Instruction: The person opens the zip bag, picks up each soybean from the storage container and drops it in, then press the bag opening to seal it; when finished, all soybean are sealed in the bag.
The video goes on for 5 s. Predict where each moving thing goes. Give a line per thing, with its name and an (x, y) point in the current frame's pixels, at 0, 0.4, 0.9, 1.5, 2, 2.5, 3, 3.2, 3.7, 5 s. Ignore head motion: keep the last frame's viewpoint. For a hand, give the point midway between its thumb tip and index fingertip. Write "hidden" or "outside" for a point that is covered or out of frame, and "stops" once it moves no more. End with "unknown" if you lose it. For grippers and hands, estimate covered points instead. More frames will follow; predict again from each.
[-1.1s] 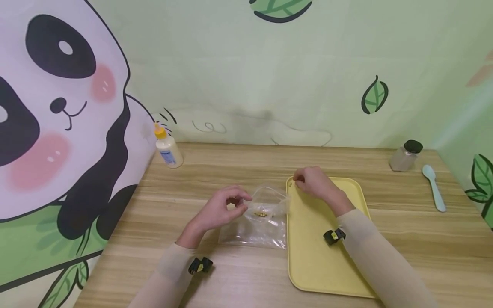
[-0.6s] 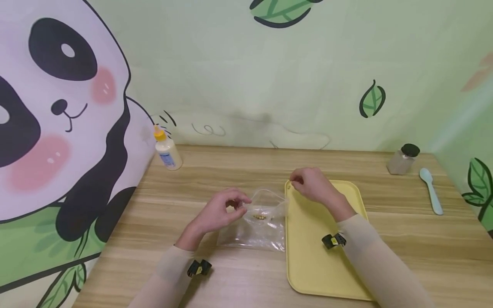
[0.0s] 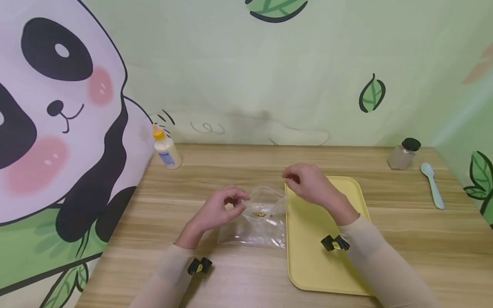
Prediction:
soybean: (283, 177) (278, 180) (270, 188) (266, 193) hidden hidden hidden hidden hidden hidden
right hand: (278, 178) (274, 181) (266, 189) (262, 193) (265, 190) (273, 179) (277, 174) (279, 174) (281, 175) (284, 181)

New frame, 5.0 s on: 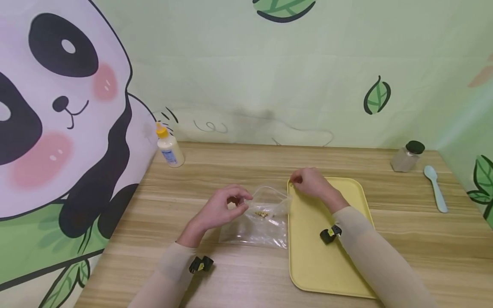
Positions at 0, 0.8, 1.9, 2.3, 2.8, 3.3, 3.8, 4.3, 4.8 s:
soybean: hidden (291, 183) (292, 179) (291, 176) (286, 173) (279, 177) (272, 187) (268, 192) (268, 193)
right hand: (286, 181) (286, 183) (287, 178) (285, 175) (280, 174) (274, 178) (268, 187) (265, 192) (265, 193)

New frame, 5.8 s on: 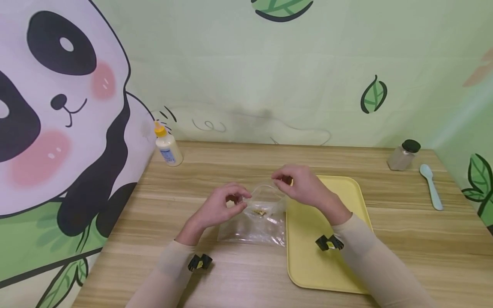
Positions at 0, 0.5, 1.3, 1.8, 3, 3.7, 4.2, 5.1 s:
right hand: (269, 180) (274, 174) (280, 174) (282, 176) (284, 182) (284, 182) (284, 181) (285, 177)

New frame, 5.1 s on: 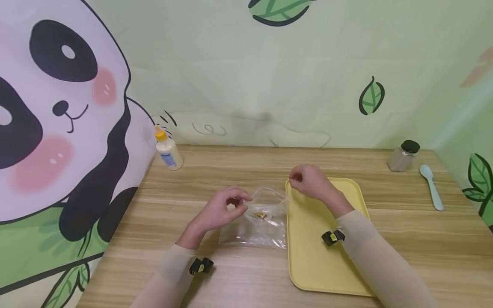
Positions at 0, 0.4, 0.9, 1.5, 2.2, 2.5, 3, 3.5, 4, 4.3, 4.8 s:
clear plastic zip bag: (254, 222) (254, 222) (253, 222) (254, 223) (254, 222) (254, 222) (253, 221) (253, 218) (255, 216) (257, 215) (258, 209)
soybean: (290, 180) (288, 178) (283, 179) (273, 190) (271, 192) hidden hidden hidden hidden hidden hidden
left hand: (246, 201) (246, 201) (246, 201) (245, 201) (245, 201) (246, 200) (245, 198) (243, 195) (244, 191) (245, 190) (242, 187)
right hand: (285, 179) (283, 178) (278, 180) (269, 189) (267, 192) (268, 190) (273, 184) (277, 183) (282, 185) (285, 184) (288, 180)

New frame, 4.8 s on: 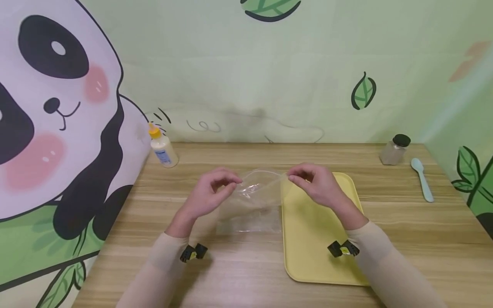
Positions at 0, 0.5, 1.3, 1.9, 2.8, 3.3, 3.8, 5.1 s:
clear plastic zip bag: (253, 204) (255, 203) (256, 199) (253, 199) (251, 191) (253, 189) (251, 190) (257, 191)
left hand: (237, 183) (233, 183) (229, 182) (221, 176) (217, 161) (224, 150) (269, 156) (274, 157)
right hand: (283, 176) (287, 171) (292, 167) (292, 167) (293, 163) (293, 157) (287, 157) (288, 160)

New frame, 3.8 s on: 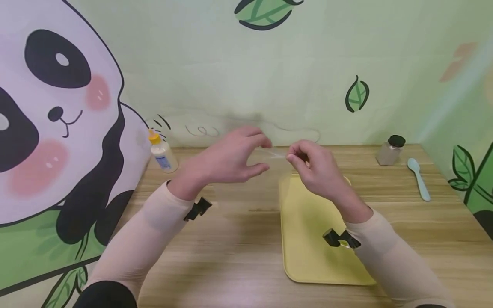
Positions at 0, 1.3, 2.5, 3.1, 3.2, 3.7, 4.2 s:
clear plastic zip bag: (248, 192) (253, 193) (255, 188) (251, 193) (249, 195) (243, 220) (243, 248)
left hand: (264, 158) (269, 159) (226, 160) (213, 164) (210, 167) (199, 193) (194, 221)
right hand: (282, 158) (283, 161) (296, 155) (296, 161) (295, 165) (292, 191) (293, 218)

